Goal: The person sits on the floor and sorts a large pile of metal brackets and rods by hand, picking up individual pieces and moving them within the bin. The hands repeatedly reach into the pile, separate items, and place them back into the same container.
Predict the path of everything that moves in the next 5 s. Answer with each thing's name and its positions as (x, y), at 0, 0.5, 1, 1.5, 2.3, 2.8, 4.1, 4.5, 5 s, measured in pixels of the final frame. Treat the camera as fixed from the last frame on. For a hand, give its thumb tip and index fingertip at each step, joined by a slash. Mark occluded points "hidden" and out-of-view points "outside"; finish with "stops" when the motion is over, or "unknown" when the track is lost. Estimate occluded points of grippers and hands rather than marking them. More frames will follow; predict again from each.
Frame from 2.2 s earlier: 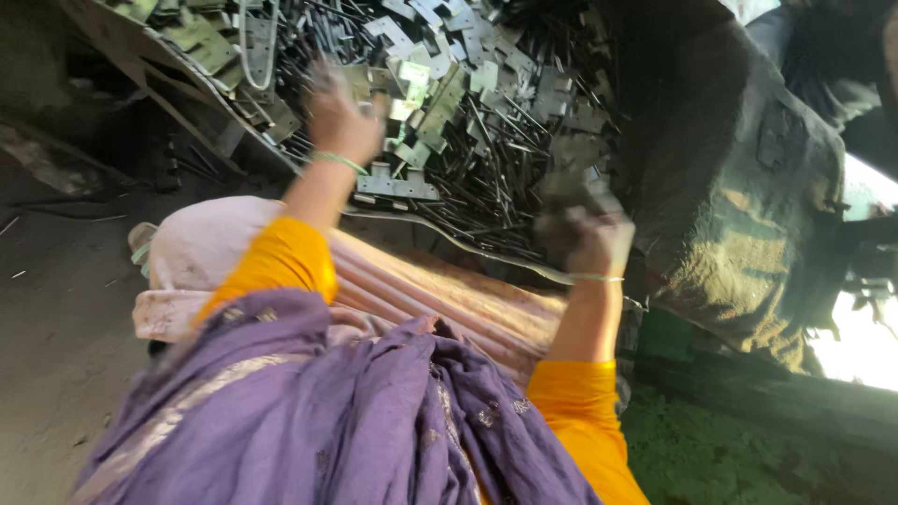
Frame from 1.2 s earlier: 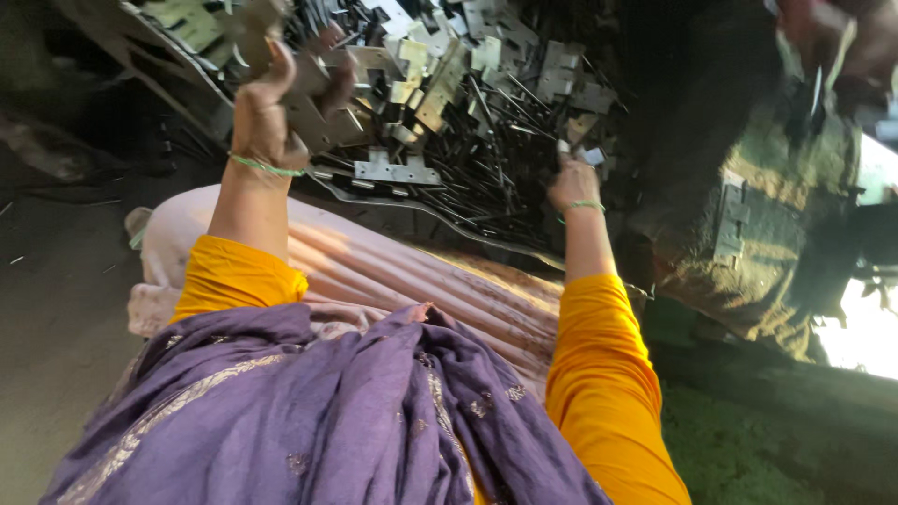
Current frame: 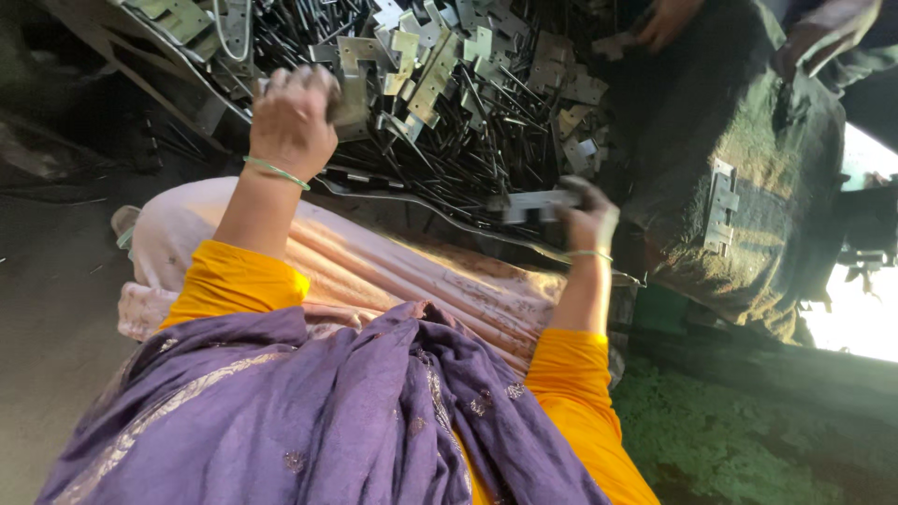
notched metal hinge plate: (337, 98) (451, 179) (597, 147) (752, 185) (713, 194) hidden hidden hidden hidden
notched metal hinge plate: (540, 206) (482, 159) (597, 141) (752, 185) (716, 196) hidden hidden hidden hidden
notched metal hinge plate: hidden (347, 108) (346, 103) (345, 99) (406, 57) (295, 83) (300, 67) (297, 127) (314, 102)
notched metal hinge plate: hidden hidden hidden hidden hidden (562, 202) (468, 166) (462, 172) (484, 173)
left hand: (326, 110)/(330, 95) (431, 138)/(463, 139) (359, 58)/(328, 5) (335, 92)/(327, 62) (364, 101)/(354, 67) (305, 42)/(344, 44) (302, 89)/(309, 56) (323, 128)/(310, 111) (313, 107)/(296, 93)
right hand: (555, 207)/(570, 178) (500, 204)/(508, 174) (598, 185)/(608, 153) (728, 217)/(739, 209) (538, 219)/(546, 189) (570, 208)/(567, 191) (484, 199)/(493, 160) (492, 193)/(486, 171) (499, 187)/(501, 174)

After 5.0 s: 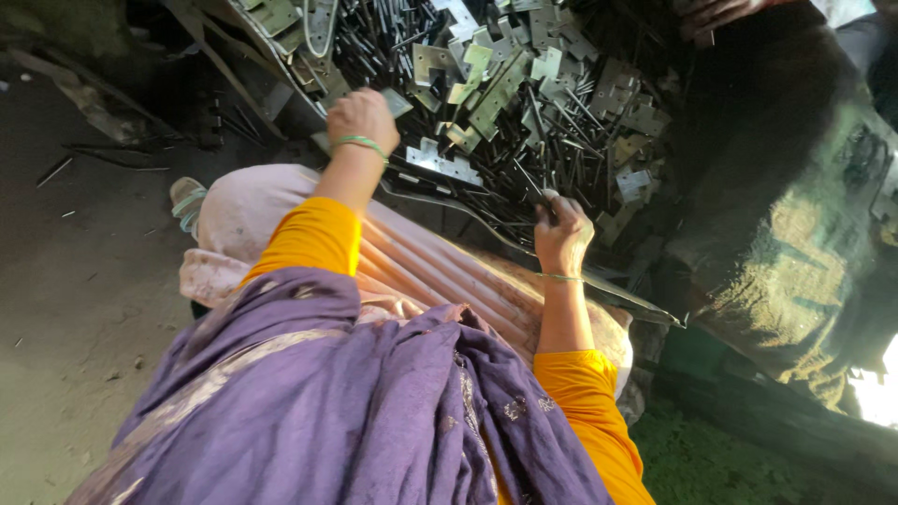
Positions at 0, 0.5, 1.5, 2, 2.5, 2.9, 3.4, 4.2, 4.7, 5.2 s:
notched metal hinge plate: (379, 108) (344, 111) (520, 178) (850, 271) (789, 258) (789, 258) hidden hidden hidden hidden
notched metal hinge plate: (533, 189) (544, 181) (536, 184) (850, 271) (789, 258) (789, 258) hidden hidden hidden hidden
shiny silver hinge plate: (443, 163) (443, 163) (443, 163) (443, 163) (443, 163) (448, 143) (574, 179) (541, 194) (576, 201) (579, 211)
notched metal hinge plate: hidden hidden hidden hidden hidden hidden hidden (446, 170) (424, 122) (474, 182)
left hand: (374, 113)/(360, 99) (315, 72)/(331, 74) (527, 205)/(519, 179) (380, 183)/(382, 170) (381, 191)/(380, 166) (407, 182)/(383, 166) (394, 198)/(380, 171) (425, 181)/(425, 156) (384, 84)/(398, 74) (471, 189)/(466, 178)
right hand: (543, 205)/(547, 192) (545, 215)/(550, 190) (528, 226)/(535, 195) (804, 278)/(831, 272) (572, 201)/(561, 175) (468, 159)/(461, 149) (579, 196)/(577, 185) (542, 206)/(546, 204) (587, 206)/(585, 203) (663, 226)/(595, 199)

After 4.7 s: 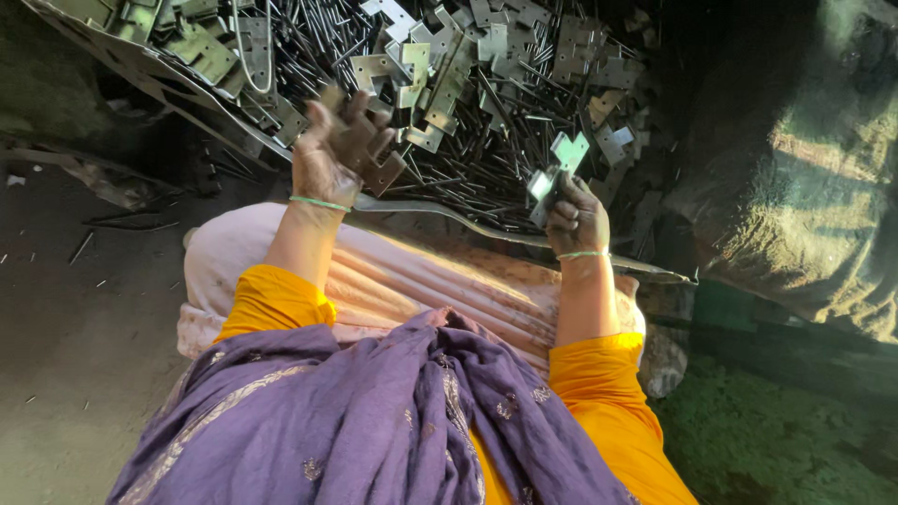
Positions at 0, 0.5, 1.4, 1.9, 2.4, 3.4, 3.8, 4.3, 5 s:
shiny silver hinge plate: (557, 171) (554, 185) (582, 160) (559, 165) (473, 195) (808, 187) (808, 187) hidden hidden
notched metal hinge plate: (358, 140) (448, 176) (449, 186) (339, 130) (466, 195) (808, 187) (808, 187) hidden hidden
notched metal hinge plate: hidden hidden hidden hidden hidden (425, 38) (317, 97) (381, 159) (427, 179)
notched metal hinge plate: hidden hidden hidden hidden hidden hidden hidden (545, 72) (520, 147)
left hand: (322, 108)/(337, 93) (450, 183)/(442, 173) (441, 191)/(446, 187) (313, 100)/(342, 107) (445, 126)/(480, 143) (427, 76)/(428, 73) (329, 79)/(354, 79) (395, 164)/(391, 159) (431, 160)/(451, 146)
right hand: (570, 174)/(567, 171) (645, 182)/(568, 168) (575, 172)/(578, 160) (556, 179)/(565, 155) (472, 236)/(470, 198) (681, 102)/(703, 90) (493, 114)/(511, 43) (560, 107)/(573, 96) (521, 188)/(518, 161)

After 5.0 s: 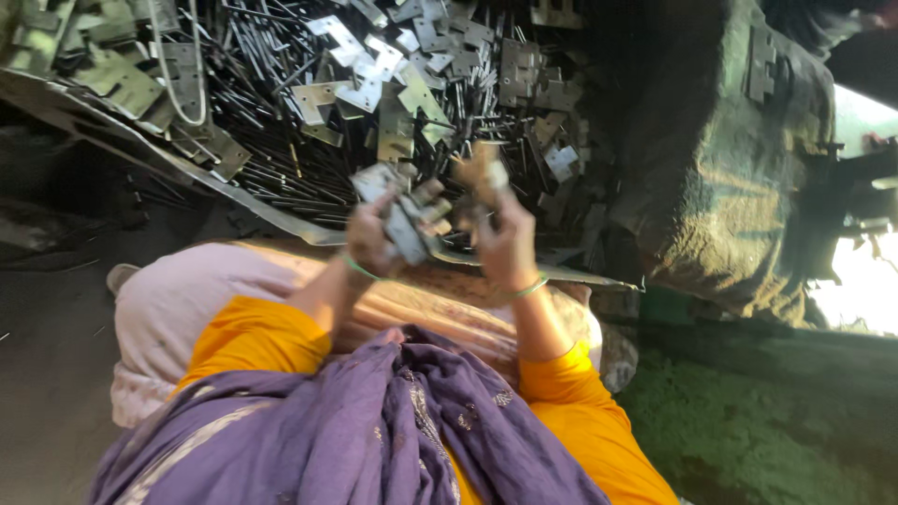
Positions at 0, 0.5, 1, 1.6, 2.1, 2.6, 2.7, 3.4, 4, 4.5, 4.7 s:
notched metal hinge plate: (393, 210) (557, 162) (739, 190) (713, 204) (713, 204) (713, 204) hidden hidden hidden hidden hidden
notched metal hinge plate: (481, 180) (557, 162) (739, 190) (713, 204) (713, 204) (713, 204) hidden hidden hidden hidden hidden
notched metal hinge plate: hidden hidden hidden hidden (210, 127) (389, 215) (383, 218) (482, 173) (727, 198) stops
notched metal hinge plate: hidden hidden hidden (416, 88) (456, 116) (444, 198) (462, 188) (488, 173) (727, 198) stops
notched metal hinge plate: hidden hidden hidden (333, 164) (318, 154) (318, 154) (318, 154) (318, 154) (359, 136) (311, 124) (316, 123)
notched metal hinge plate: hidden hidden hidden hidden hidden hidden hidden hidden (571, 167) (558, 156) (572, 147)
left hand: (390, 185)/(409, 172) (406, 177)/(367, 153) (360, 157)/(357, 157) (313, 137)/(284, 120) (168, 119)/(203, 105) (408, 187)/(421, 179) (402, 184)/(411, 175) (417, 201)/(401, 162) (353, 179)/(349, 154) (310, 119)/(293, 96) (340, 112)/(338, 100)
right hand: (478, 212)/(474, 186) (565, 192)/(572, 167) (723, 211)/(751, 186) (425, 134)/(445, 96) (469, 138)/(473, 114) (456, 215)/(457, 208) (468, 205)/(465, 205) (518, 203)/(516, 175) (638, 187)/(654, 176) (559, 158)/(565, 158) (583, 155)/(577, 151)

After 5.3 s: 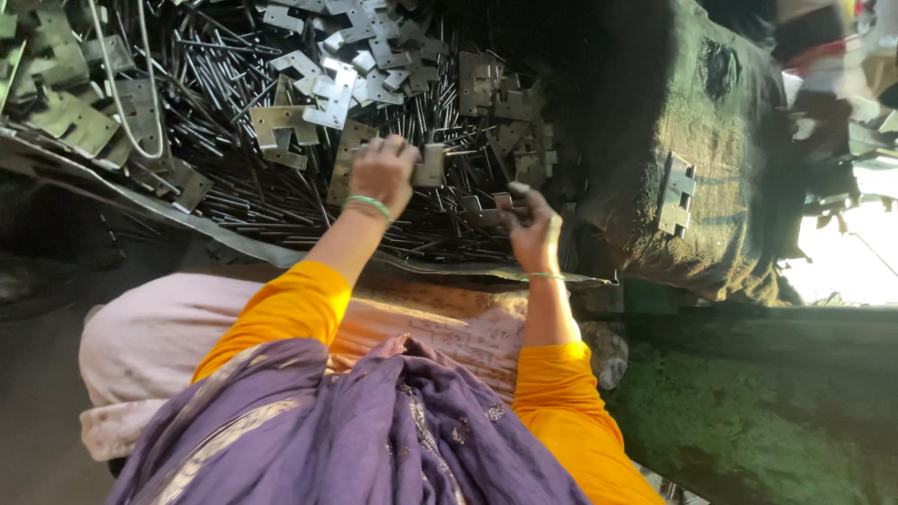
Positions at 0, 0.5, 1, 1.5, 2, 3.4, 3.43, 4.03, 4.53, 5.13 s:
notched metal hinge plate: (414, 161) (305, 197) (444, 198) (691, 200) (686, 199) hidden hidden hidden hidden hidden
notched metal hinge plate: (488, 210) (493, 203) (461, 204) (691, 200) (686, 199) hidden hidden hidden hidden hidden
brass-toned hinge plate: (348, 159) (348, 159) (348, 159) (361, 166) (313, 190) (383, 250) (385, 250) (667, 156) (686, 191) (686, 191)
notched metal hinge plate: (281, 126) (281, 126) (281, 126) (281, 126) (281, 126) (281, 126) (281, 126) (299, 124) (291, 165) (230, 204)
left hand: (401, 165)/(412, 153) (321, 165)/(329, 161) (426, 236)/(415, 189) (360, 223)/(356, 204) (247, 166)/(295, 167) (370, 212)/(401, 210) (369, 209)/(402, 214) (322, 151)/(280, 113) (275, 193)/(269, 175) (254, 231)/(244, 203)
right hand: (504, 214)/(511, 186) (498, 204)/(505, 178) (475, 225)/(473, 197) (682, 207)/(698, 182) (532, 208)/(548, 160) (405, 292)/(393, 268) (401, 294)/(388, 269) (651, 193)/(672, 167) (595, 219)/(608, 202) (572, 225)/(582, 220)

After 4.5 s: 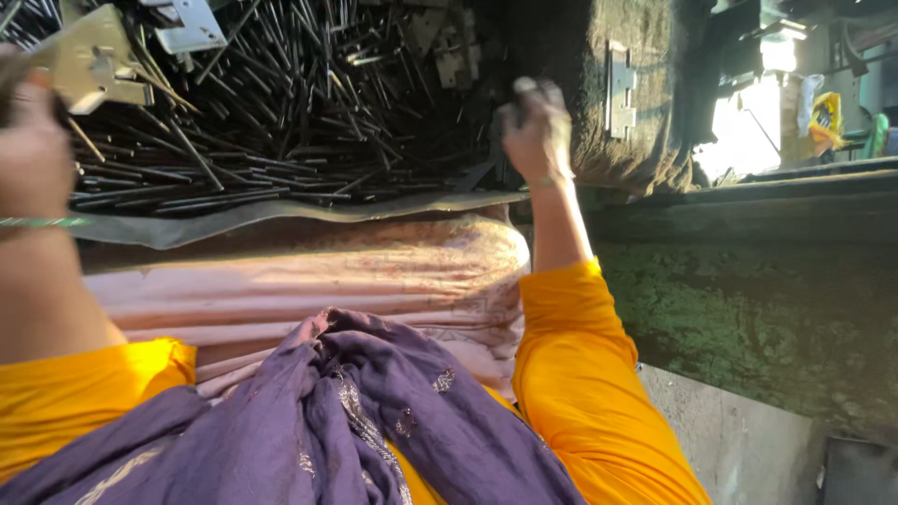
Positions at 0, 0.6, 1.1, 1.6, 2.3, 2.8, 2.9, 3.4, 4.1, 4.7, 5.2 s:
notched metal hinge plate: (81, 63) outside (143, 146) (140, 132) (162, 140) (130, 141) (138, 145) (92, 147) (221, 170) (363, 109) (636, 75)
notched metal hinge plate: hidden hidden hidden hidden hidden (376, 23) (345, 89) (376, 91) (289, 129) (367, 110) (635, 75)
left hand: (67, 112)/(46, 83) (43, 179)/(6, 138) (146, 167)/(136, 124) (136, 160)/(134, 128) (160, 156)/(156, 130) (146, 143)/(151, 124) (145, 140)/(153, 125) (111, 146)/(123, 135) (167, 130)/(225, 121) (171, 104)/(157, 84) (78, 100)/(10, 68)
right hand: (515, 113)/(528, 91) (491, 118)/(501, 111) (496, 111)/(500, 103) (458, 10)/outside (383, 106)/(400, 57) (399, 42)/(392, 27) (395, 80)/(395, 61) (421, 72)/(409, 59) (293, 143)/(283, 102) (387, 111)/(369, 67) (648, 76)/(670, 61)

